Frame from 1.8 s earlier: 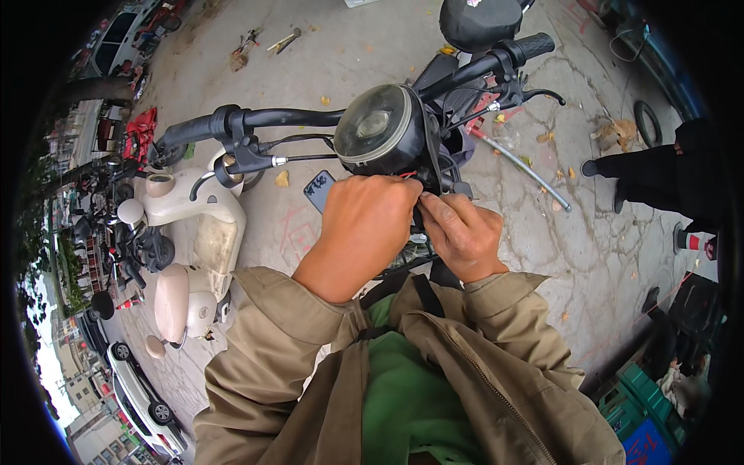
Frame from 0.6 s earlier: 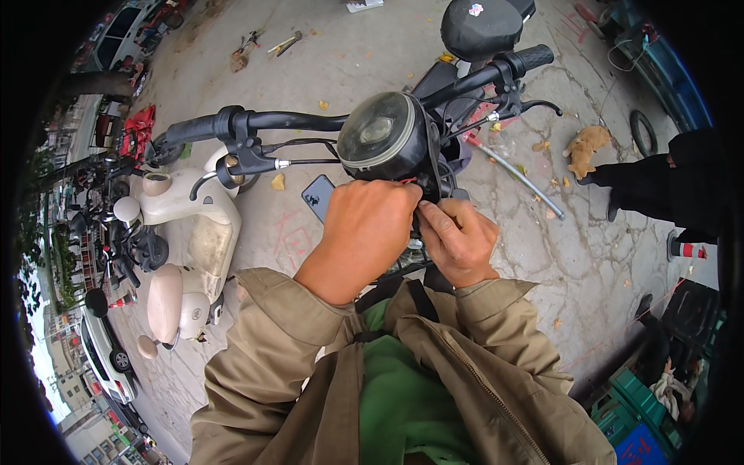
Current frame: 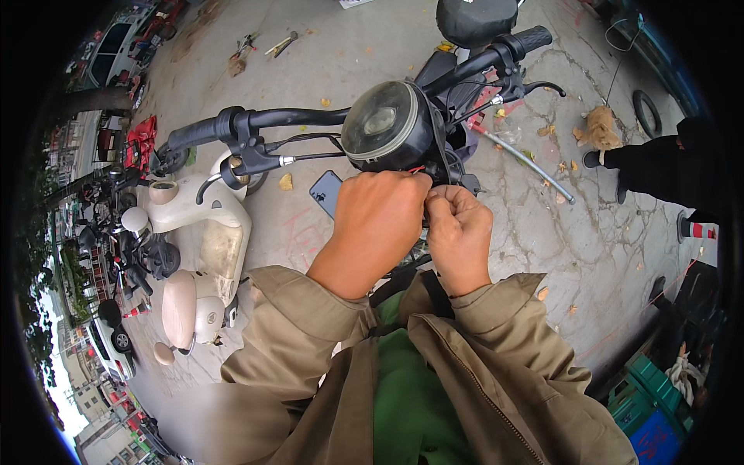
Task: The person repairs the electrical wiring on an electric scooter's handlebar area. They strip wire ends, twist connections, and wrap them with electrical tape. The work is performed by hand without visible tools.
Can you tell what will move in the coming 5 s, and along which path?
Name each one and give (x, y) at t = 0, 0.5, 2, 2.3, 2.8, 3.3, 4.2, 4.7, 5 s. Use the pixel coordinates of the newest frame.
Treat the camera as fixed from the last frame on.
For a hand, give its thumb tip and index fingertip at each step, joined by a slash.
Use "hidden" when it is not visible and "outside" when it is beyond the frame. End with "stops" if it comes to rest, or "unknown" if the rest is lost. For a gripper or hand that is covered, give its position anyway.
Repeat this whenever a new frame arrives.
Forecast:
bundle of colored wires: (417, 173) (418, 173) (417, 172) (416, 172) (416, 174) (417, 176) (411, 183) stops
right hand: (432, 194)/(423, 203) (439, 205)/(437, 198) (435, 205)/(436, 196) (428, 200)/(431, 190) (430, 196)/(422, 197) (438, 210)/(438, 195) (421, 197)/(413, 203) (420, 200)/(414, 207) (420, 205)/(415, 202)

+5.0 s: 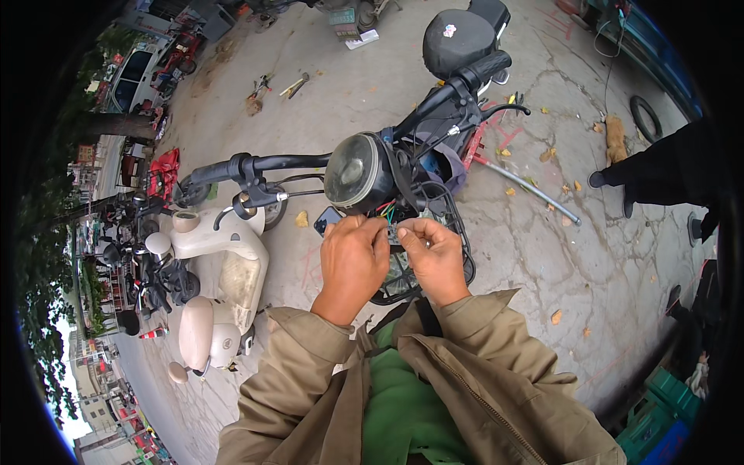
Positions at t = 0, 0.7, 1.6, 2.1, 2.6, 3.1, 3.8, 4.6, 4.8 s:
round black scooter headlight: (360, 173) (360, 173) (360, 173) (360, 173) (360, 173) (360, 173) (360, 173) (363, 177) (371, 189)
piece of black electrical tape: hidden hidden hidden (474, 127) (467, 173) (445, 233) (447, 253) (451, 278) (449, 286)
left hand: (383, 233)/(382, 223) (385, 231)/(382, 226) (388, 232)/(383, 230) (383, 236)/(381, 231) (393, 234)/(384, 227) (390, 232)/(382, 222) (387, 225)/(383, 220) (389, 230)/(382, 225) (393, 245)/(387, 235)
right hand: (400, 231)/(396, 229) (409, 237)/(406, 225) (481, 138)/(478, 124) (481, 133)/(478, 121) (474, 173)/(472, 172) (456, 229)/(449, 233) (460, 249)/(449, 252) (462, 274)/(453, 271) (458, 282)/(453, 280)

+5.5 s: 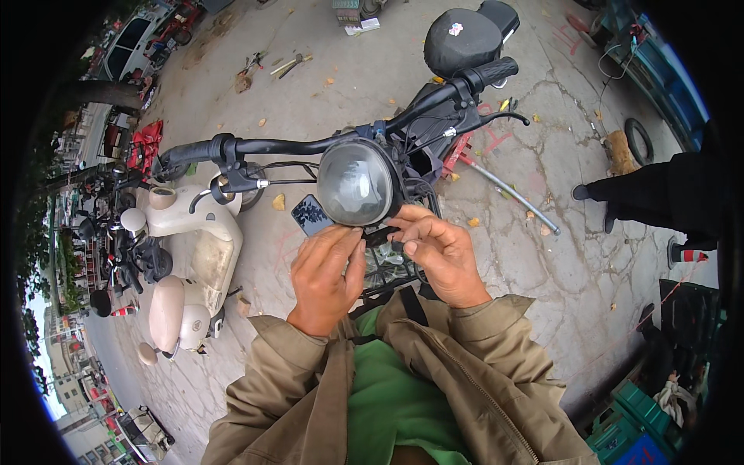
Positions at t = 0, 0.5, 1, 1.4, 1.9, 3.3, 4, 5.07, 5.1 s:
round black scooter headlight: (359, 184) (350, 137) (355, 147) (358, 153) stops
piece of black electrical tape: (396, 246) (363, 183) (418, 203) (419, 221) (411, 256) (373, 307) (349, 341) (385, 298) (400, 287)
left hand: (357, 243)/(357, 229) (325, 180)/(324, 166) (346, 192)/(335, 189) (391, 228)/(393, 219) (396, 255)/(399, 253) (354, 311)/(362, 305) (338, 341)/(343, 337) (365, 282)/(372, 288) (362, 272)/(368, 275)
right hand: (405, 245)/(400, 242) (372, 181)/(363, 176) (426, 199)/(418, 207) (430, 220)/(422, 222) (424, 253)/(411, 252) (386, 307)/(381, 303) (365, 354)/(352, 354) (401, 297)/(404, 288) (406, 284)/(408, 275)

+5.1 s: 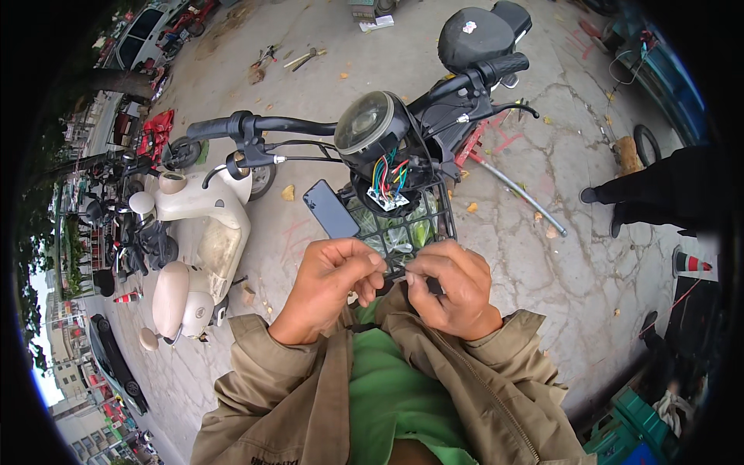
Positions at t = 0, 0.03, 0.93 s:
piece of black electrical tape: (395, 274) (410, 263) (422, 195)
left hand: (376, 259)/(382, 266) (372, 248)/(379, 253) (399, 206)/(395, 195)
right hand: (411, 274)/(414, 263) (416, 262)/(419, 252) (425, 194)/(421, 202)

